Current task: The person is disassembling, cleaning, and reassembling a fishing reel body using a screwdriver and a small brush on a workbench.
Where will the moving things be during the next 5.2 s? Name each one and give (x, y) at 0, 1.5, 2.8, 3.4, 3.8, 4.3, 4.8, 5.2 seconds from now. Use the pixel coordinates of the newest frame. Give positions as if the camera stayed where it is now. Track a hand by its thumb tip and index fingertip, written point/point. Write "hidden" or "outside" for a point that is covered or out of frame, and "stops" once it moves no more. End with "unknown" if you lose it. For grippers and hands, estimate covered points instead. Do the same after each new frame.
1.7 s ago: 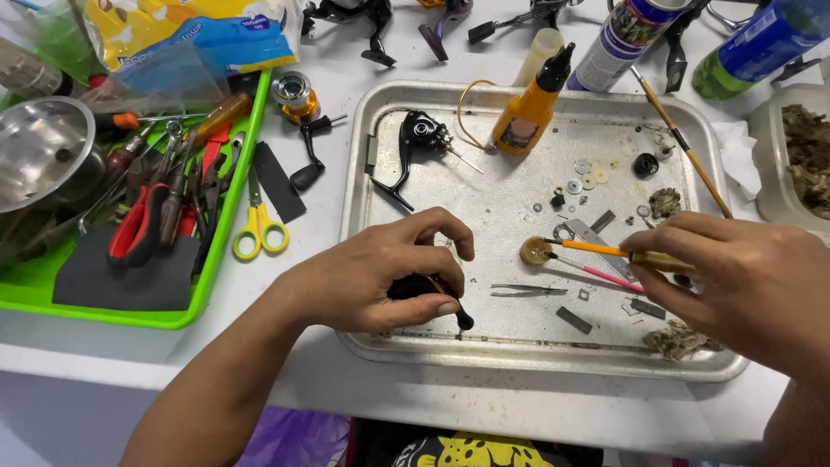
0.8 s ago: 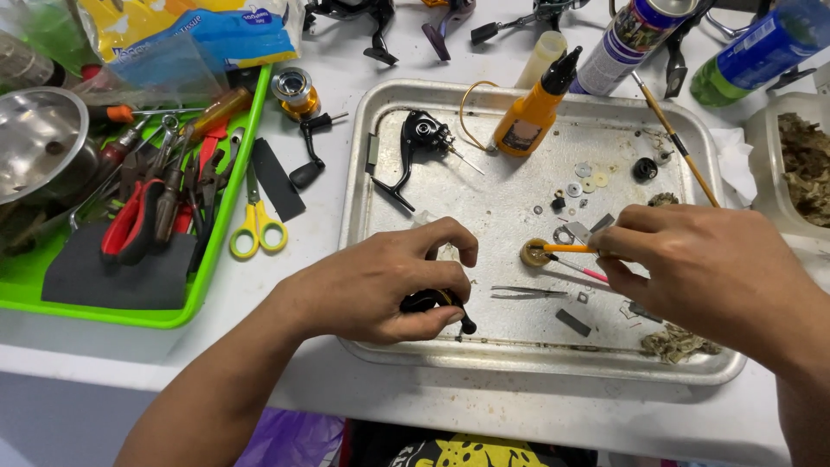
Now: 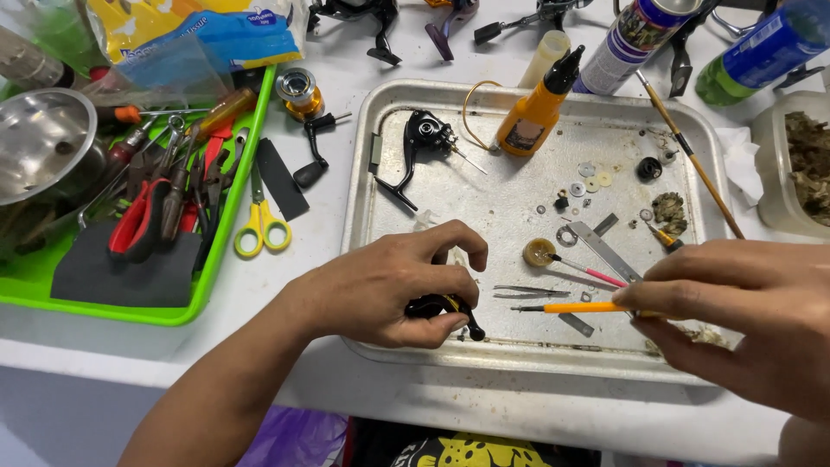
yellow screwdriver with orange shaft: (607, 307) (560, 312) (549, 297) (547, 299) (547, 298) (547, 296) (549, 300) (553, 300)
left hand: (461, 320)/(470, 308) (464, 319)/(465, 303) (463, 310)/(461, 297) (462, 309)/(459, 296) (465, 306)/(461, 291) stops
right hand: (634, 323)/(616, 302) (575, 326)/(596, 314) (566, 307)/(567, 287) (556, 339)/(549, 275) (550, 327)/(542, 274) (556, 331)/(564, 281) (563, 315)/(574, 301) (554, 341)/(560, 281)

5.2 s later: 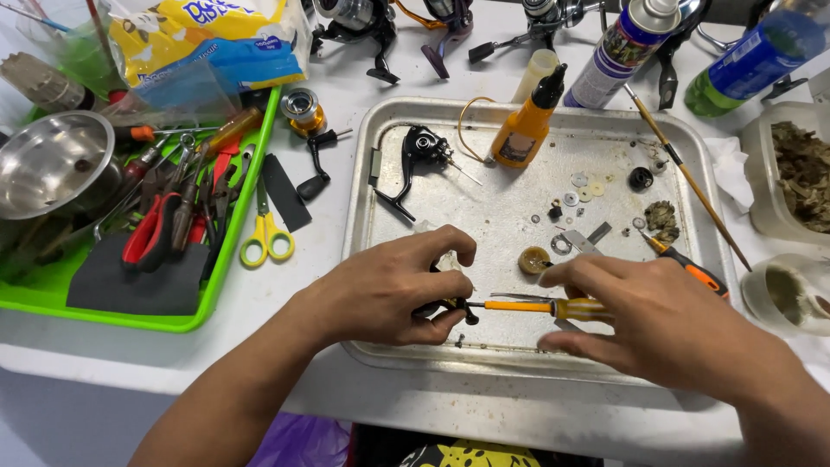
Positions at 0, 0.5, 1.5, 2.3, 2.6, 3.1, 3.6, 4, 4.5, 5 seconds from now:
black and gold reel rotor: (434, 307) (438, 314) (443, 302) (445, 302) (448, 293) (445, 288) (437, 265) (438, 277) (464, 301) (485, 284)
yellow screwdriver with orange shaft: (546, 307) (548, 311) (542, 313) (539, 311) (542, 319) (544, 305) (567, 284) (510, 319) (527, 309) (527, 309)
left hand: (462, 311)/(458, 295) (466, 314)/(457, 299) (467, 294)/(453, 293) (466, 294)/(451, 292) (466, 293)/(456, 293) (467, 286)/(454, 286) (461, 272)/(457, 236) (469, 339)/(445, 253) (496, 371)/(473, 276) (492, 320)/(502, 232)
right hand: (548, 347)/(553, 288) (537, 334)/(538, 287) (544, 330)/(520, 276) (553, 322)/(554, 315) (546, 326)/(515, 311) (540, 326)/(533, 297) (575, 308)/(566, 283) (513, 332)/(531, 326) (514, 321)/(517, 299) (563, 288)/(535, 272)

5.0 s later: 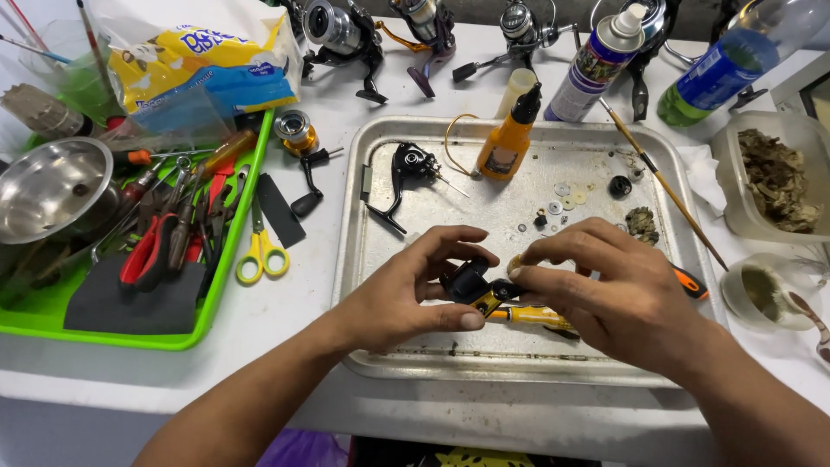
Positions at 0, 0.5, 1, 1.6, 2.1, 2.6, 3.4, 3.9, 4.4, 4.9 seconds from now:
black and gold reel rotor: (472, 288) (444, 248) (447, 256) (460, 263) (473, 283) (476, 286) (477, 287) (465, 272) stops
small pink-handled brush: (540, 271) (540, 271) (573, 274) hidden hidden hidden hidden (551, 221) (541, 223) (553, 215)
left hand: (478, 321)/(487, 238) (458, 273)/(459, 209) (464, 274)/(482, 232) (479, 282)/(481, 245) (491, 304)/(494, 277) (495, 311)/(496, 278) (496, 311)/(497, 280) (484, 292)/(485, 270) stops
right hand: (544, 288)/(518, 274) (565, 290)/(578, 266) (574, 287)/(582, 283) (601, 320)/(578, 290) (579, 296)/(558, 283) (571, 291)/(544, 284) (602, 281)/(575, 274) (548, 252)/(540, 253) (541, 248)/(538, 247) (556, 240)/(549, 240)

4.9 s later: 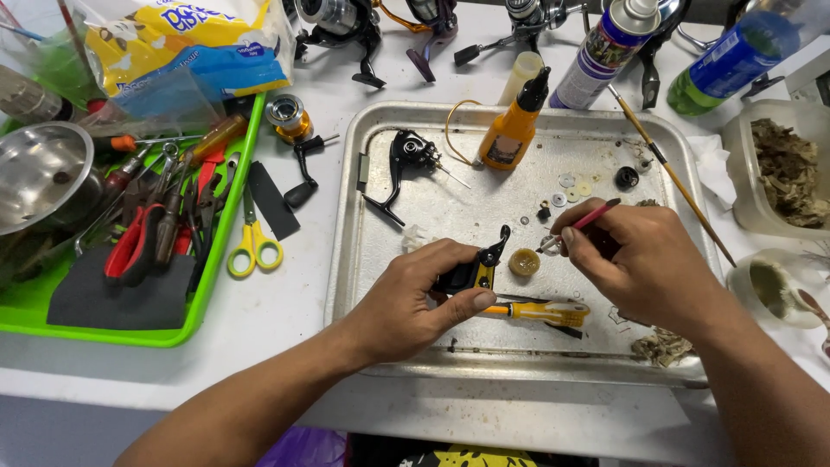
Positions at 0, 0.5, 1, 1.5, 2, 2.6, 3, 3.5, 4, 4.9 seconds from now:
black and gold reel rotor: (469, 274) (472, 277) (478, 283) (480, 288) (481, 291) (482, 291) (483, 292) (473, 277) (457, 260) (459, 271)
small pink-handled brush: (580, 224) (563, 230) (632, 262) (619, 272) (608, 286) (608, 290) (603, 294) (720, 271) (617, 239) (577, 276)
left hand: (489, 297)/(490, 266) (491, 300)/(489, 269) (499, 308)/(496, 277) (501, 316)/(501, 278) (503, 320)/(501, 277) (505, 320)/(501, 280) (505, 321)/(505, 278) (491, 302)/(493, 255) (472, 281)/(475, 237) (473, 289)/(491, 255)
right hand: (563, 236)/(555, 235) (550, 244)/(549, 245) (611, 267)/(591, 254) (593, 277)/(574, 266) (581, 288)/(568, 281) (579, 294)/(568, 281) (576, 297)/(564, 284) (693, 264)/(660, 246) (624, 257)/(602, 248) (571, 285)/(577, 273)

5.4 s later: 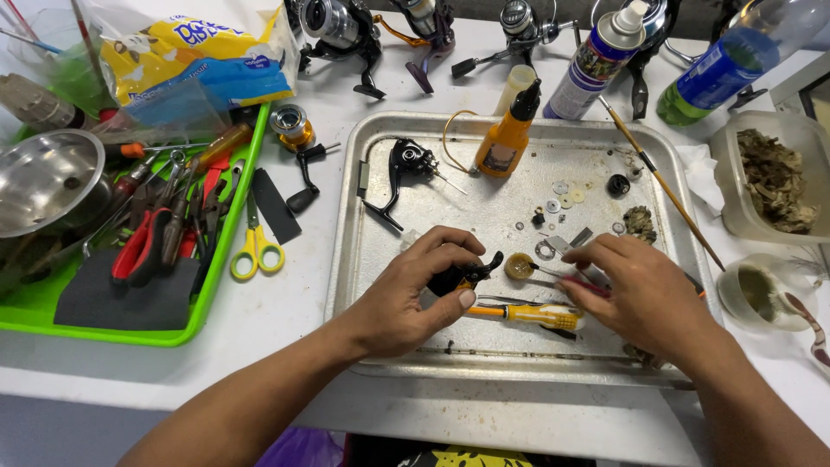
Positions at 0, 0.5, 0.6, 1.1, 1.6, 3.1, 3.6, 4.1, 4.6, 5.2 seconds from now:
black and gold reel rotor: (455, 278) (467, 295) (465, 295) (463, 294) (466, 293) (471, 291) (470, 281) stops
small pink-handled brush: (575, 280) (563, 276) (561, 276) (544, 270) stops
left hand: (469, 293)/(486, 269) (481, 321)/(493, 295) (483, 322)/(491, 296) (481, 316)/(487, 291) (488, 314)/(491, 273) (488, 308)/(486, 281) (485, 291)/(480, 273) (481, 277)/(483, 272) (482, 287)/(478, 270) (481, 290)/(475, 270)
right hand: (561, 288)/(568, 267) (518, 320)/(509, 292) (518, 318)/(511, 295) (516, 302)/(503, 296) (521, 303)/(514, 287) (520, 285)/(515, 253) (500, 306)/(530, 263) (509, 268)/(510, 243) (497, 295)/(521, 246) (494, 302)/(509, 279)

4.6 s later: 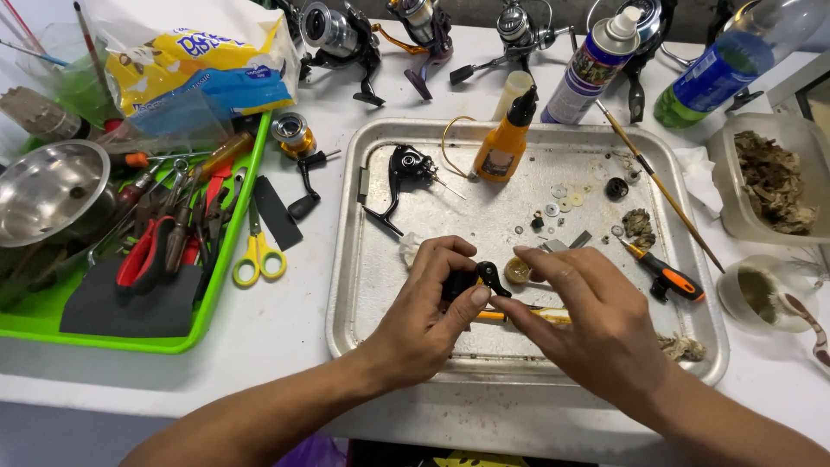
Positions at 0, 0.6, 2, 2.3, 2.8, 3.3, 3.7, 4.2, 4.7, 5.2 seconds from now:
left hand: (481, 291)/(478, 274) (480, 294)/(474, 274) (484, 305)/(477, 281) stops
right hand: (496, 299)/(519, 251) (493, 305)/(508, 283) (495, 311)/(514, 286) (514, 288)/(533, 247) (488, 319)/(509, 300) (504, 297)/(515, 264) (511, 288)/(527, 247) (492, 325)/(512, 288) (519, 278)/(534, 233) (488, 320)/(510, 289)

